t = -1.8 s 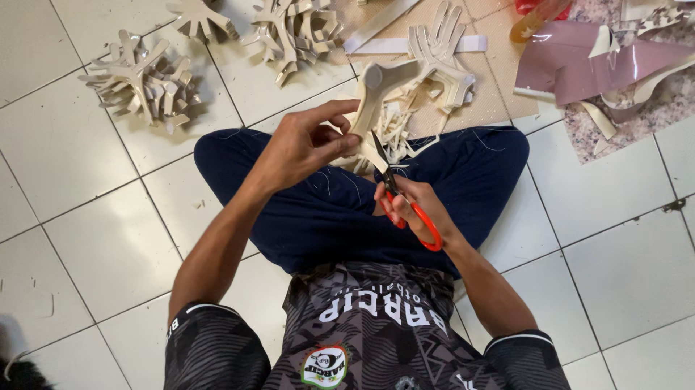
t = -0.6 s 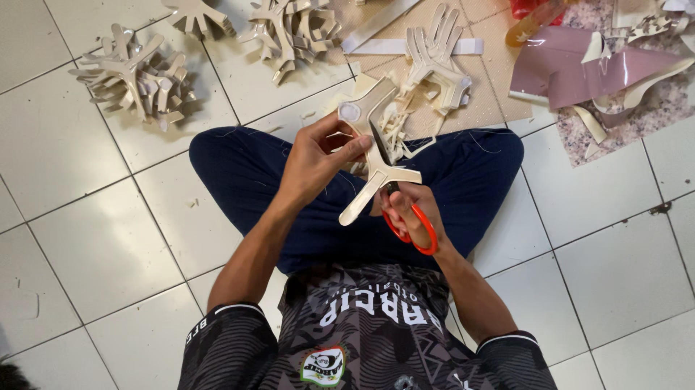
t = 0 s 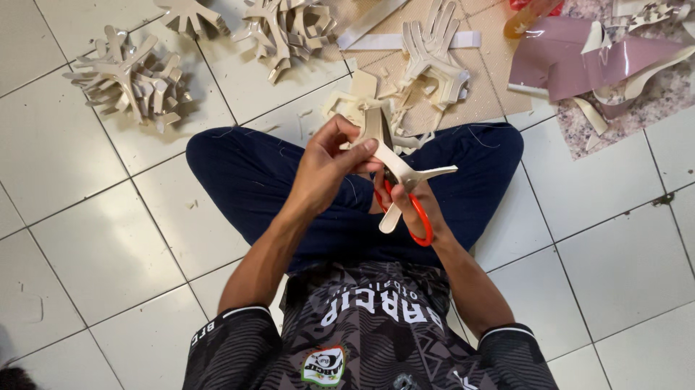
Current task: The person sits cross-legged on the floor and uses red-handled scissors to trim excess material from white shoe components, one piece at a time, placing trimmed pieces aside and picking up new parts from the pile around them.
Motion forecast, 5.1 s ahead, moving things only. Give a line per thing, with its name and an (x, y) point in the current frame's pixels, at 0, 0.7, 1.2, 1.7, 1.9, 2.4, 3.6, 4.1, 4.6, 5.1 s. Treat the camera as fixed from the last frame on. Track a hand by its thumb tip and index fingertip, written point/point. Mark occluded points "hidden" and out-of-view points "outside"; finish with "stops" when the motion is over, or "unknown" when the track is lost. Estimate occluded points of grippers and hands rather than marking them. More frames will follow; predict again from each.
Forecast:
red-handled scissors: (395, 180) (391, 179) (398, 180) (400, 193) (402, 195) (391, 203) (416, 201) (431, 177) (425, 182) (404, 170)
white branched shoe strap piece: (388, 157) (347, 158) (334, 159) (330, 136) (332, 138) (340, 144) (368, 174) (297, 111) (268, 12) (265, 1)
left hand: (368, 141)/(360, 140) (340, 119)/(337, 118) (346, 126)/(340, 129) (349, 147)/(335, 136) (351, 152)/(336, 139) (336, 137)/(332, 132) (356, 162)/(356, 155) (349, 151)/(363, 138) (268, 33)/(268, 14) (307, 51)/(288, 17)
right hand: (396, 193)/(377, 189) (394, 196)/(378, 195) (401, 185)/(391, 199) (398, 208)/(397, 209) (398, 208)/(403, 215) (405, 209)/(378, 217) (389, 220)/(412, 189) (412, 184)/(422, 189) (413, 184)/(415, 196) (395, 170)/(398, 185)

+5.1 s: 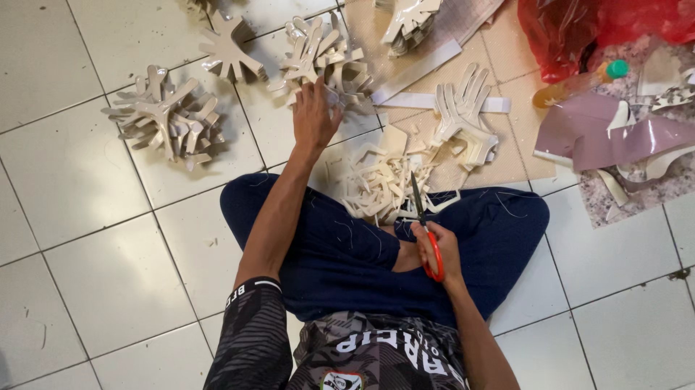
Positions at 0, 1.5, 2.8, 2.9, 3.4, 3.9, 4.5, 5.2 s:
red-handled scissors: (424, 224) (485, 222) (512, 204) (488, 218) (446, 239) (479, 214) (455, 224) (425, 252)
white branched shoe strap piece: (460, 119) (469, 132) (425, 190) (420, 177) (413, 188) (435, 186) (419, 181) (397, 164)
left hand: (339, 101)/(325, 70) (473, 131)/(480, 129) (401, 194)/(401, 183) (399, 190)/(392, 186) (407, 203)/(400, 184) (409, 226)/(424, 217) (415, 204)/(412, 197) (394, 185)/(390, 182)
right hand: (415, 224)/(416, 238) (475, 218)/(462, 219) (470, 201)/(485, 193) (458, 206)/(482, 192) (419, 250)/(452, 231) (452, 229)/(454, 212) (423, 225)/(437, 212) (437, 264)/(413, 263)

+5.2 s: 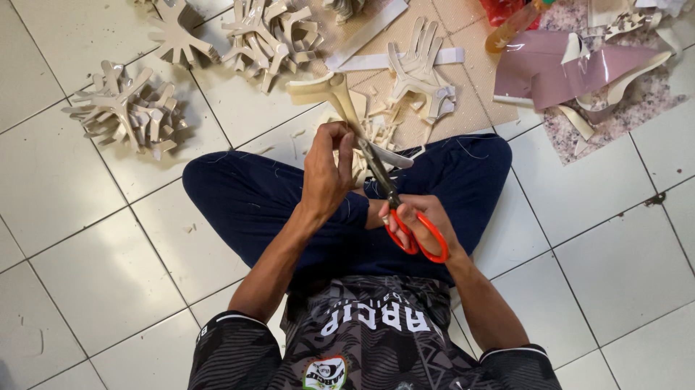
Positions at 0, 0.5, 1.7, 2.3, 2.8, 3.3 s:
red-handled scissors: (393, 199) (459, 163) (420, 170) (410, 198) (392, 180) (383, 197)
white branched shoe strap piece: (350, 114) (369, 154) (382, 177) (373, 178) (353, 154) (314, 140)
left hand: (351, 136)/(347, 134) (360, 165)/(358, 165) (372, 143)/(370, 139) (357, 145)/(356, 140) (372, 163)/(366, 144) (327, 140)/(315, 131)
right hand: (403, 206)/(385, 214) (432, 176)/(432, 171) (392, 181)/(400, 166) (415, 203)/(397, 214) (374, 187)/(388, 158) (392, 206)/(375, 213)

